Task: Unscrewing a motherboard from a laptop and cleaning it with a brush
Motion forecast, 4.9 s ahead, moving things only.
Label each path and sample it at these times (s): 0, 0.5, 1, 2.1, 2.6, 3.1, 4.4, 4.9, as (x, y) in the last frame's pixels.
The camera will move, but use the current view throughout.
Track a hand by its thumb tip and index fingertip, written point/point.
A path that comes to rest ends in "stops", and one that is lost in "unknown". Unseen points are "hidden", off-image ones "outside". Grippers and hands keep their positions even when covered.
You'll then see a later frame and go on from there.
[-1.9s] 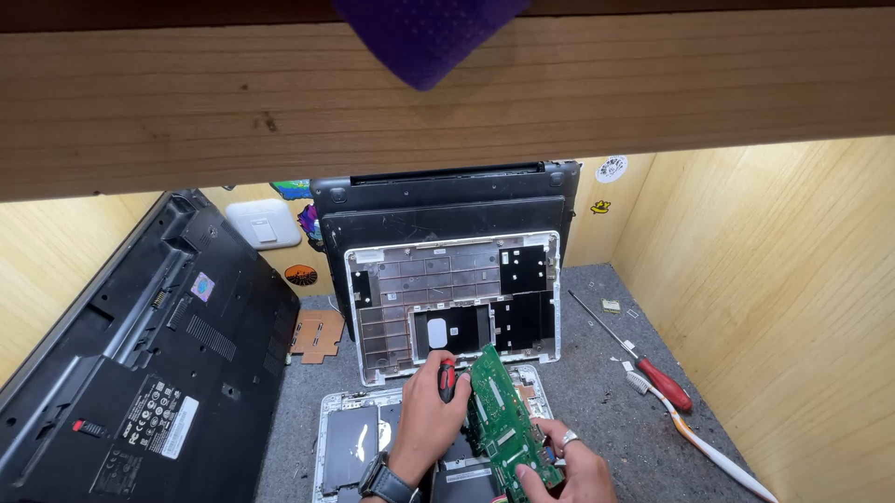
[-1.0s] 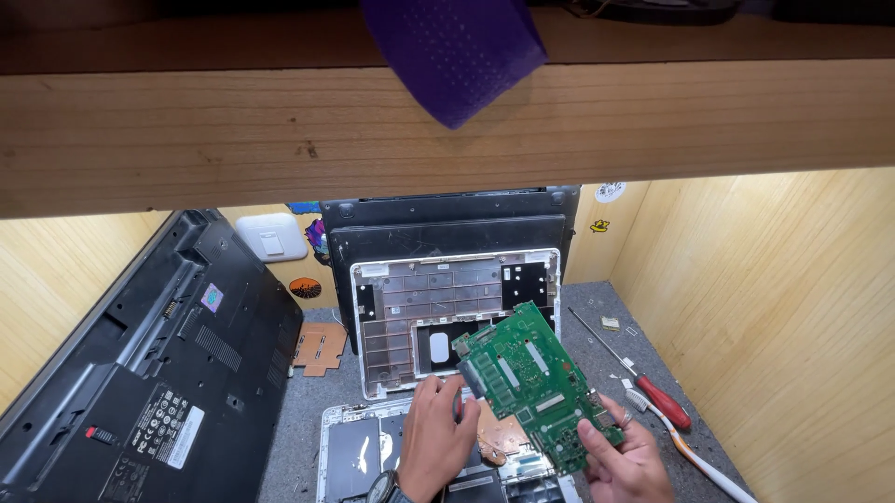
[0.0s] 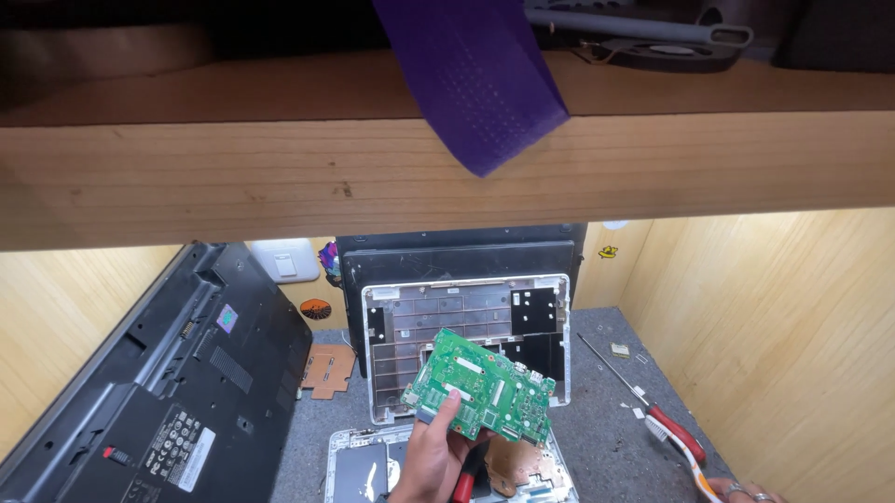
green laptop motherboard: (482, 390) (466, 382) (471, 385) (474, 389) stops
orange and white toothbrush: (702, 481) (584, 397) (592, 402) (582, 408) (569, 428) (585, 411) (563, 429) (577, 415)
short red and black screwdriver: (467, 476) (473, 456) (474, 464) (469, 483) stops
left hand: (456, 390)/(470, 382) (435, 385)/(428, 377) (441, 384)/(432, 377) (450, 388)/(461, 375) (449, 388)/(457, 376) (449, 388)/(455, 376) (449, 387)/(464, 380) (449, 388)/(453, 383)
right hand: (702, 486)/(695, 457) (586, 407)/(566, 378) (596, 415)/(573, 387) (588, 423)/(569, 402) (571, 444)/(554, 420) (589, 428)/(608, 456) (560, 444)/(543, 420) (576, 428)/(561, 404)

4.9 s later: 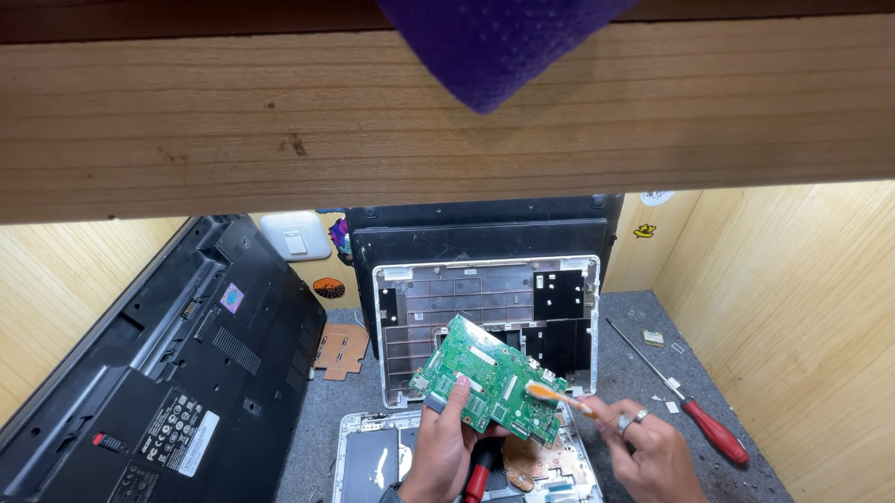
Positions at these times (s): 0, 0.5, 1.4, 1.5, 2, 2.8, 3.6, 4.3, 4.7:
orange and white toothbrush: (601, 416) (607, 415) (585, 428) (581, 430) (603, 415) (600, 421) (583, 428) (595, 421) (598, 420)
left hand: (462, 378)/(467, 371) (463, 378)/(475, 366) (465, 377)/(486, 375) (464, 376)/(483, 380) (463, 378)/(472, 364) (464, 375)/(486, 381) (470, 377)/(475, 388) (470, 380)/(484, 392) (462, 377)/(477, 371)
right hand: (599, 423)/(583, 397) (607, 421)/(595, 390) (583, 439)/(564, 413) (581, 440)/(561, 413) (605, 422)/(591, 394) (599, 430)/(593, 419) (584, 439)/(564, 412) (592, 428)/(580, 406) (599, 426)/(593, 423)

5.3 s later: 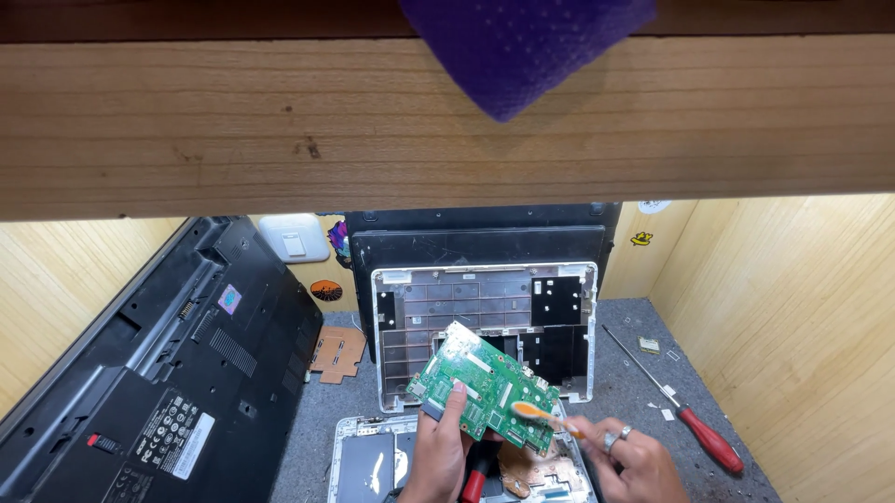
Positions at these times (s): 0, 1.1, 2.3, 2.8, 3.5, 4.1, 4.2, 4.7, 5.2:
orange and white toothbrush: (587, 437) (606, 418) (604, 420) (602, 428) (601, 423) (582, 439) (590, 431) (603, 423) (594, 430)
right hand: (584, 442)/(565, 417) (607, 426)/(597, 405) (604, 427)/(628, 455) (601, 435)/(590, 403) (604, 433)/(592, 411) (583, 448)/(564, 423) (590, 438)/(572, 407) (604, 430)/(630, 457) (595, 442)/(580, 407)

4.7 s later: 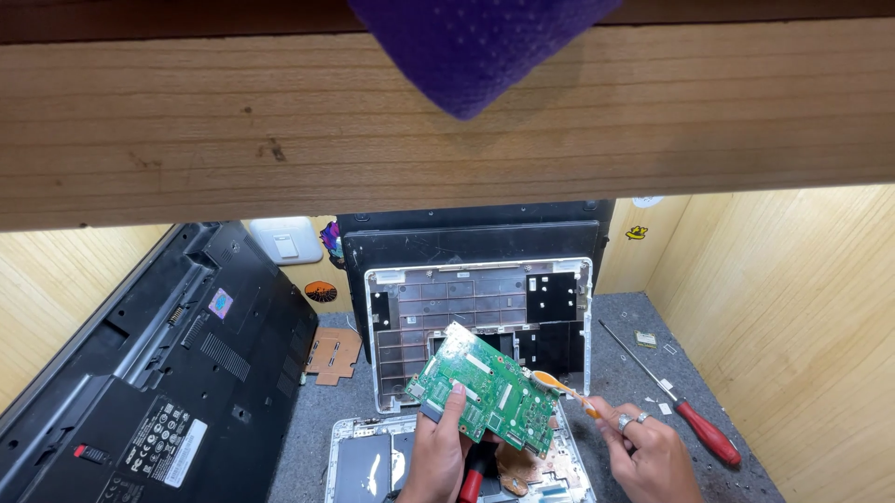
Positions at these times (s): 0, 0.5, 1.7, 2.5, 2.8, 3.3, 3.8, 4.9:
green laptop motherboard: (485, 390) (487, 389) (487, 389) (487, 396) (483, 407) (520, 445) (528, 450) (510, 434)
left hand: (459, 385)/(465, 389) (461, 383)/(472, 380) (460, 385)/(464, 385) (462, 386)/(458, 377) (435, 383)/(444, 386) (496, 410)/(506, 424) (510, 419)/(500, 424) (485, 399)/(454, 417)
right hand: (604, 426)/(630, 452) (594, 438)/(579, 403) (592, 438)/(576, 407) (590, 438)/(575, 409) (603, 436)/(587, 412) (609, 427)/(599, 403) (608, 429)/(596, 406) (603, 431)/(593, 410)

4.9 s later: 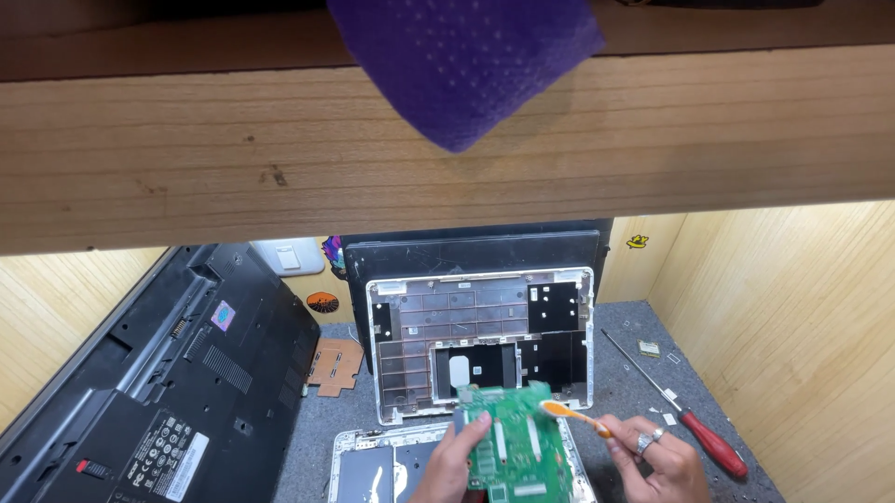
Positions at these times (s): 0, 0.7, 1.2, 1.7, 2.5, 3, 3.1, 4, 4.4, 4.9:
green laptop motherboard: (513, 444) (498, 424) (487, 419) (482, 417) (518, 449) (514, 447) (497, 430) (507, 439) (512, 444) (505, 437)
orange and white toothbrush: (615, 436) (590, 455) (592, 456) (594, 456) (603, 439) (602, 440) (590, 455) (588, 451) stops
left hand: (488, 409)/(457, 428) (477, 400)/(423, 427) (465, 395)/(435, 406) (455, 391)/(430, 397) (512, 432)/(496, 428) (510, 435)/(499, 429) (478, 403)/(428, 428) (483, 394)/(480, 421) (496, 404)/(460, 430) (486, 396)/(454, 426)
right hand: (607, 440)/(597, 419) (586, 460)/(573, 437) (587, 460)/(573, 432) (587, 459)/(578, 438) (601, 447)/(588, 423) (599, 446)/(585, 420) (585, 458)/(573, 436) (586, 456)/(573, 431) (591, 449)/(580, 421) (584, 451)/(573, 431)

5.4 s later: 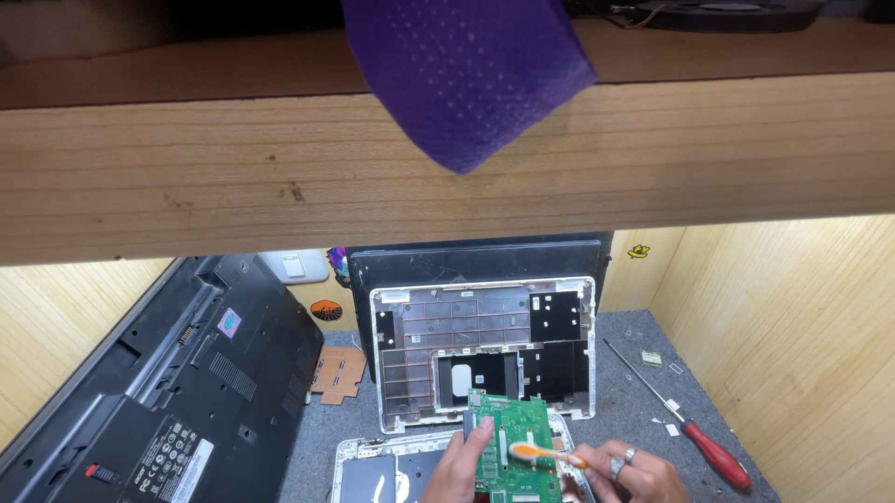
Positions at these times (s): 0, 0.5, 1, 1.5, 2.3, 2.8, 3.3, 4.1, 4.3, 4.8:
orange and white toothbrush: (590, 467) (587, 470) (581, 481) (583, 481) (591, 460) (591, 470) (598, 463) (595, 464) (584, 491) (584, 486)
left hand: (489, 406)/(456, 438) (491, 407)/(452, 440) (492, 410)/(453, 439) (508, 432)/(455, 447) (486, 412)/(489, 431) (484, 408)/(482, 428) (485, 407)/(480, 426) (472, 402)/(470, 420) stops
right hand: (587, 469)/(572, 449) (589, 470)/(568, 457) (569, 483)/(559, 474) (575, 478)/(560, 477) (585, 467)/(571, 437) (584, 468)/(572, 456) (596, 465)/(592, 450) (589, 467)/(585, 452) (569, 497)/(563, 488) (573, 491)/(570, 477)

